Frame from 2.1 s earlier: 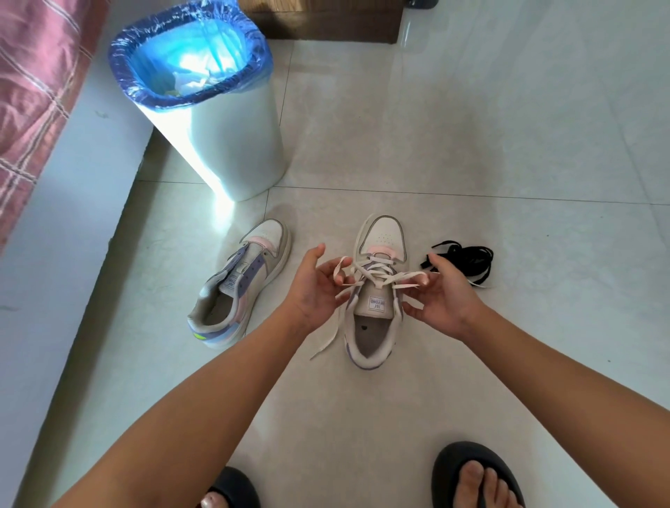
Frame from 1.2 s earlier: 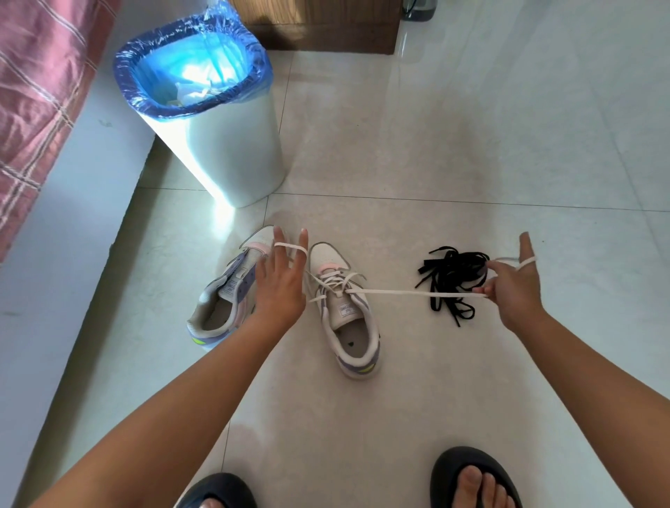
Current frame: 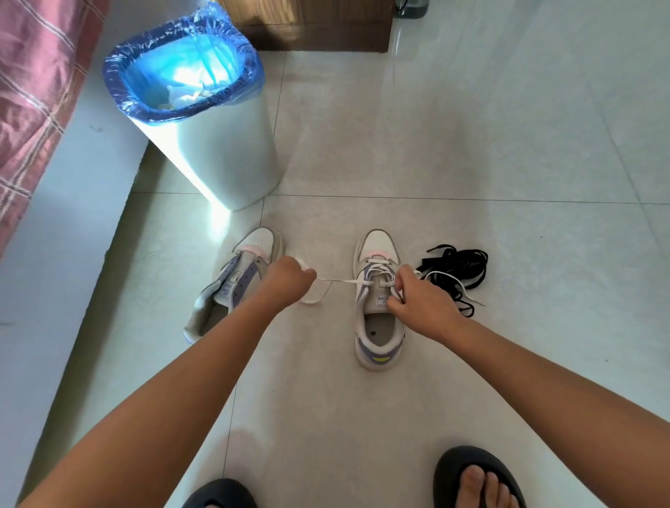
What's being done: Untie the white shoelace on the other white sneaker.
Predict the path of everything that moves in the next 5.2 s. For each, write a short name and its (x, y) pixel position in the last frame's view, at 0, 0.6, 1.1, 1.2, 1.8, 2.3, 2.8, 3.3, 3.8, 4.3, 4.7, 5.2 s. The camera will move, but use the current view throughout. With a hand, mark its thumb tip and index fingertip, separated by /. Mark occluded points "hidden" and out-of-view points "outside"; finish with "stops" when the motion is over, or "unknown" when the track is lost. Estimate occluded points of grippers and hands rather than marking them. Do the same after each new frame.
white sneaker with purple trim: (378, 300) (379, 301) (381, 309) (381, 311) (390, 308) (396, 308) (376, 311) (373, 309) (372, 309) (371, 309) (364, 319) (364, 320)
white shoelace: (368, 277) (379, 267) (373, 276) (371, 277) (366, 272) (373, 274) (373, 274) (368, 278) (367, 276) (366, 270) (378, 280) (359, 282)
left hand: (310, 268)/(300, 281) (369, 270)/(362, 271) (332, 268)/(331, 252) (328, 268)/(320, 257) (245, 238)/(254, 229) (348, 264)/(332, 246) (364, 310)/(348, 307) (362, 309)/(347, 308) (359, 314)/(347, 310) (349, 315)/(344, 311) (338, 322)/(334, 319) (358, 307)/(342, 312)
right hand: (388, 292)/(398, 287) (383, 271)/(393, 273) (387, 283)/(391, 283) (387, 284)/(390, 286) (398, 283)/(402, 284) (399, 274)/(405, 288) (389, 296)/(408, 306) (387, 285)/(396, 290) (394, 267)/(391, 259) (388, 264)/(397, 273) (463, 234)/(478, 227) (390, 267)/(399, 243)

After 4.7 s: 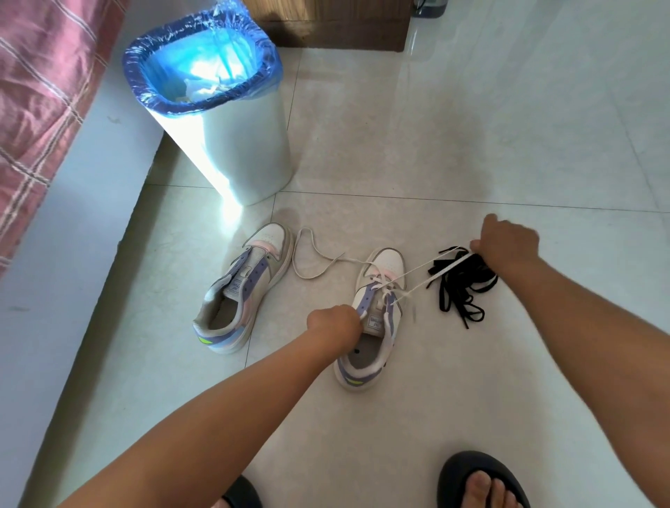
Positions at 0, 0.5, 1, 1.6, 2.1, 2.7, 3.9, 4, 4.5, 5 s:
white sneaker with purple trim: (372, 318) (372, 320) (376, 319) (376, 319) (374, 319) (377, 307) (377, 307) (377, 307) (377, 307) (362, 300)
white shoelace: (387, 281) (369, 281) (369, 281) (372, 280) (374, 281) (381, 275) (377, 270) (380, 272) (379, 269) (358, 272)
left hand: (347, 321)/(342, 318) (367, 306)/(350, 311) (349, 296)/(339, 283) (364, 282)/(355, 289) (362, 278)/(355, 274) (351, 272)/(348, 264) (285, 273)/(290, 268) (271, 280)/(277, 271) (352, 268)/(348, 276) (272, 295)/(274, 301)
right hand: (476, 237)/(491, 230) (401, 267)/(410, 243) (400, 300)/(402, 283) (378, 290)/(387, 291) (395, 286)/(393, 278) (415, 286)/(413, 276) (465, 272)/(464, 269) (488, 272)/(491, 267) (406, 267)/(408, 278) (487, 273)/(486, 254)

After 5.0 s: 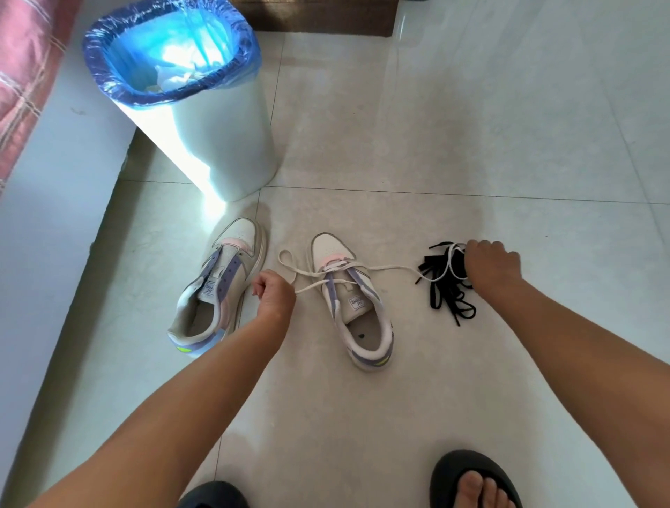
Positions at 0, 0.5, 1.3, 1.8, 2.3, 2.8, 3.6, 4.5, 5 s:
white sneaker with purple trim: (352, 301) (357, 296) (390, 307) (386, 323) (387, 317) (395, 291) (382, 261) (378, 269) (381, 274)
white shoelace: (348, 270) (345, 265) (364, 273) (364, 283) (356, 288) (311, 127) (358, 230) (336, 245) (322, 225)
left hand: (258, 297)/(260, 303) (277, 249)/(284, 254) (348, 260)/(337, 265) (354, 287)/(348, 277) (352, 266)/(352, 274) outside (329, 256)/(327, 222) (324, 221)/(325, 228) (301, 174)/(285, 170)
right hand: (479, 269)/(478, 250) (377, 289)/(382, 280) (402, 293)/(405, 283) (392, 302)/(394, 291) (404, 295)/(395, 282) (420, 284)/(412, 269) (399, 264)/(403, 238) (385, 248)/(385, 230) (409, 261)/(394, 237)

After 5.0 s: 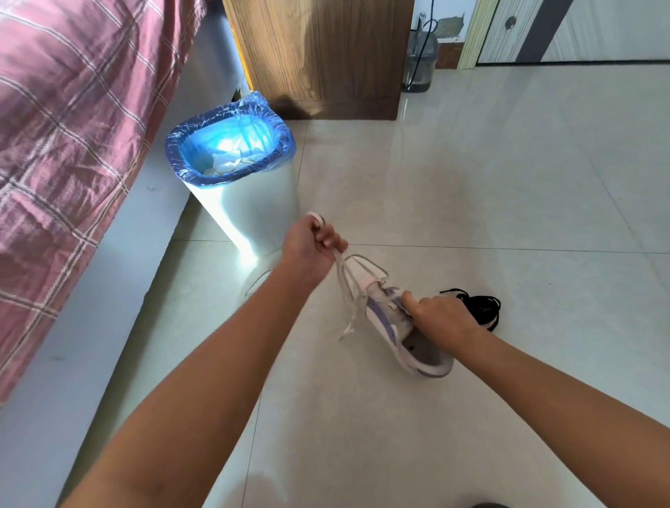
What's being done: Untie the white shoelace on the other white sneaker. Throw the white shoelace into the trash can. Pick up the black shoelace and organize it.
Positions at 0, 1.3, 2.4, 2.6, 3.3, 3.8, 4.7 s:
white sneaker with purple trim: (396, 318) (393, 313) (393, 313) (393, 311) (362, 341) (385, 328) (422, 306)
white sneaker with purple trim: (259, 281) (259, 281) (259, 281) (259, 281) (312, 339) stops
white shoelace: (343, 274) (359, 209) (239, 159) stops
black shoelace: (478, 310) (478, 310) (478, 310) (478, 310) (465, 312) (507, 301) (566, 277)
black shoelace: hidden hidden hidden hidden (458, 317) (481, 312) (512, 290)
left hand: (328, 234)/(315, 231) (305, 246)/(302, 257) (209, 134)/(223, 136) (224, 288)/(235, 267) (297, 354)/(294, 321) (379, 396)/(386, 373) (439, 332)/(437, 323)
right hand: (420, 306)/(406, 285) (371, 185)/(367, 210) (364, 272)/(356, 277) (415, 312)/(418, 297) (455, 332)/(468, 319) (531, 297)/(521, 308) (549, 282)/(548, 286)

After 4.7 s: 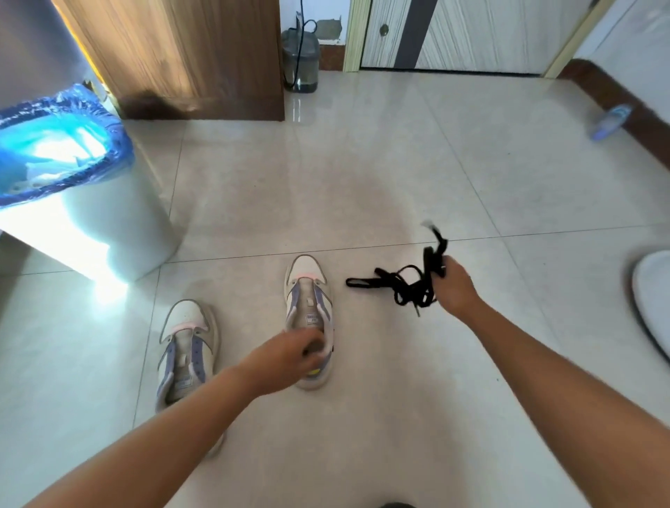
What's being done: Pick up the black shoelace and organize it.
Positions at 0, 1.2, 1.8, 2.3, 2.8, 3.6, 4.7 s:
black shoelace: (424, 274) (419, 201) (358, 134) outside (412, 131) (211, 109) outside
black shoelace: (396, 286) (333, 253) stops
left hand: (323, 344)/(323, 333) (418, 161)/(418, 167) outside (358, 27)/(340, 65) (203, 108)/(206, 144) (199, 121)/(202, 164) (33, 270)/(8, 299)
right hand: (424, 276)/(424, 279) (427, 148)/(409, 127) (479, 193)/(476, 174) outside (616, 34)/(609, 59) (275, 110)/(296, 143) (185, 247)/(197, 258)

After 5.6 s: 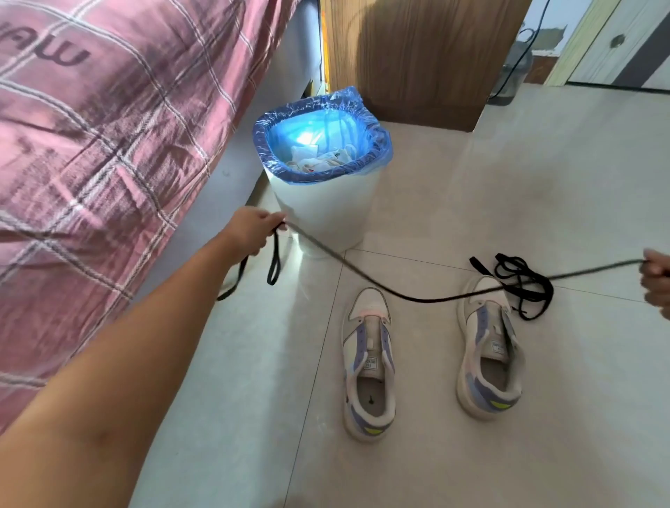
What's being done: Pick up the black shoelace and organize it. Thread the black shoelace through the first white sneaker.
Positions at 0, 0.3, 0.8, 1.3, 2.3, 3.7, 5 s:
white sneaker with purple trim: (368, 364) (368, 364) (383, 411) (386, 425) (386, 425) (386, 425) (392, 428)
black shoelace: (408, 297) (391, 258) (379, 260) (386, 282) (356, 294) (382, 288) (381, 289)
left hand: (284, 206)/(279, 224) (319, 239)/(319, 248) (342, 390)/(356, 418) (359, 364)/(359, 369) (300, 445)/(308, 451) (368, 365)/(360, 373) (381, 383)/(371, 371)
right hand: (575, 267)/(555, 286) (478, 246)/(489, 255) (420, 400)/(417, 418) (366, 350)/(355, 360) (382, 235)/(374, 241) (399, 375)/(406, 368) (387, 387)/(388, 363)

